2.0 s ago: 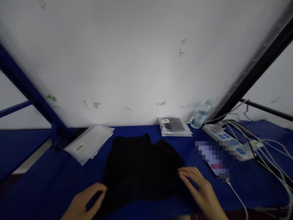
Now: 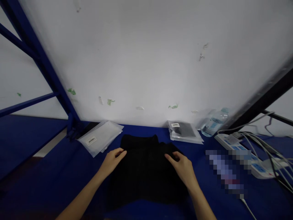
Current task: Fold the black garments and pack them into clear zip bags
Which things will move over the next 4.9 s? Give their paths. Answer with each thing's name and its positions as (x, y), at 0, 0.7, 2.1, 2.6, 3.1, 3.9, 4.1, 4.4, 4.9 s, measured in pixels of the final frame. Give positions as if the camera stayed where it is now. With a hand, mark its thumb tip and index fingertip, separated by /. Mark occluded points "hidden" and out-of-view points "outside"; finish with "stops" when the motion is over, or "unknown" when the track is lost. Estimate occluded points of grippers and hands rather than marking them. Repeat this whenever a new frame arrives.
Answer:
black garment: (146, 161) (135, 168) hidden (139, 168) (143, 170) (146, 168) (147, 170) (146, 163) (144, 155)
clear zip bag with label: (101, 137) (101, 137) (100, 137) (112, 137) (137, 154) (139, 153) (138, 155) (142, 152) (144, 153)
left hand: (126, 151)/(126, 156) (127, 151)/(128, 158) (110, 141)/(107, 143) (117, 143)/(117, 145) (138, 165)/(142, 161) (144, 163)/(145, 166) (146, 163)/(147, 166) (145, 161)/(146, 166) (146, 167)/(144, 171)
right hand: (165, 154)/(168, 159) (120, 192)/(124, 169) unknown

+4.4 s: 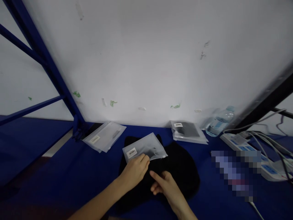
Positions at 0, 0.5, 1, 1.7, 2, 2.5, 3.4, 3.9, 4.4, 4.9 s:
black garment: (148, 163) (147, 155) (145, 155) (147, 157) (147, 155) (146, 154) (191, 135) (196, 133) (201, 137) (199, 132)
clear zip bag with label: (144, 152) (146, 153) (144, 155) (147, 157) (146, 156) (145, 155) (193, 135) (197, 134) (202, 138) (202, 133)
left hand: (148, 161)/(148, 166) (148, 167)/(147, 170) (165, 162)/(168, 162) (133, 174)/(135, 167) (140, 164)/(146, 152) (140, 165)/(144, 152) unknown
right hand: (151, 168)/(155, 173) (156, 165)/(152, 164) (168, 156)/(168, 162) (169, 154)/(170, 161) (159, 146)/(162, 152) (152, 149)/(157, 154) (178, 128)/(177, 124) (188, 123)/(190, 124) (198, 139)/(197, 129) (204, 144)/(199, 132)

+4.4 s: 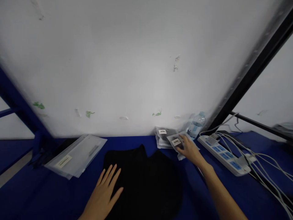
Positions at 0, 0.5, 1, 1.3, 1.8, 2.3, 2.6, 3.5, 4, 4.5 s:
black garment: (181, 143) (179, 138) (178, 136) stops
black garment: (141, 182) (141, 182) (141, 182) (134, 185) (134, 189) (136, 189) (134, 189) (134, 192) (136, 173) (138, 172)
clear zip bag with label: (183, 144) (181, 139) (179, 137) stops
right hand: (179, 145)/(178, 136) (184, 150)/(179, 138) (180, 144)/(179, 134) (145, 145)/(146, 145) (148, 154)/(144, 154) (157, 151)/(157, 150) (159, 151)/(157, 149) (174, 201)/(168, 194) (164, 156)/(165, 158) (170, 159)/(170, 161)

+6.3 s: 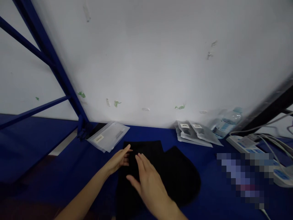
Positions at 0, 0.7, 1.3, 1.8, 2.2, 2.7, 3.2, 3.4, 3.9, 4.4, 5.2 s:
black garment: (140, 166) (146, 168) (147, 167) (149, 168) (149, 167) (153, 162) (150, 156) (150, 156) (149, 157) (147, 162) (146, 164)
clear zip bag with label: (108, 136) (108, 136) (113, 134) (128, 143) (141, 150) (146, 150) (145, 153) (146, 152) (146, 156) (144, 161) (142, 163)
left hand: (130, 145)/(134, 151) (137, 156)/(138, 151) (123, 138)/(122, 141) unknown
right hand: (130, 175)/(135, 156) (151, 160)/(148, 158) (151, 162)/(148, 158) (152, 166)/(148, 158) (153, 170)/(149, 162) (156, 156)/(155, 155) (150, 160)/(152, 160) (150, 154)/(148, 154) (141, 181)/(135, 178) (159, 170)/(155, 172) (157, 158)/(160, 163)

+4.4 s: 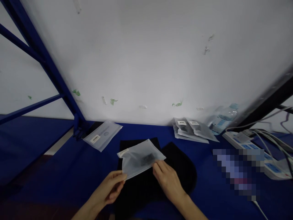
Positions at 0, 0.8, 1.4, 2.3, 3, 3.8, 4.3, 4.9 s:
black garment: (144, 159) (143, 162) (162, 129) stops
black garment: (153, 180) (153, 180) (153, 180) (146, 179) (148, 178) (151, 175) (150, 172) (152, 159)
clear zip bag with label: (141, 158) (139, 160) (160, 128) stops
left hand: (129, 173)/(123, 183) (131, 166)/(131, 171) (133, 186)/(136, 165) (119, 142)/(120, 139) (117, 160)/(124, 152) outside/(128, 197) unknown
right hand: (156, 167)/(151, 169) (154, 155)/(157, 161) (170, 128)/(172, 127) (154, 140)/(154, 140) (170, 144)/(171, 144) (186, 193)/(182, 184) (189, 187)/(187, 185) (183, 157)/(187, 159)

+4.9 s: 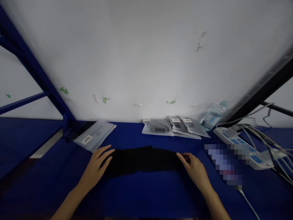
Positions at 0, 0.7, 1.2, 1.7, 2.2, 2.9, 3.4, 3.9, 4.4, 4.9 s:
black garment: (144, 160) (154, 163) (144, 165) (144, 165) (140, 168) (138, 172) (138, 172) (147, 197) (151, 186) (151, 179)
clear zip bag with label: (95, 135) (95, 135) (95, 135) (95, 135) (95, 135) (95, 135) (96, 134) (127, 157) (142, 162) (140, 158)
left hand: (111, 158)/(114, 150) (126, 173)/(129, 160) (125, 173)/(129, 160) (125, 173)/(128, 160) (126, 179)/(131, 165) (116, 164)/(120, 155) (108, 135)/(105, 138) (131, 163)/(130, 166) (144, 169)/(145, 173) (145, 167)/(148, 173)
right hand: (177, 154)/(180, 156) (186, 151)/(189, 153) (156, 163)/(156, 158) (160, 159)/(167, 157) (149, 163)/(149, 156) (142, 171)/(148, 160) (139, 167)/(146, 162) (148, 192)/(149, 191) (153, 176)/(151, 171) (154, 172)/(148, 167)

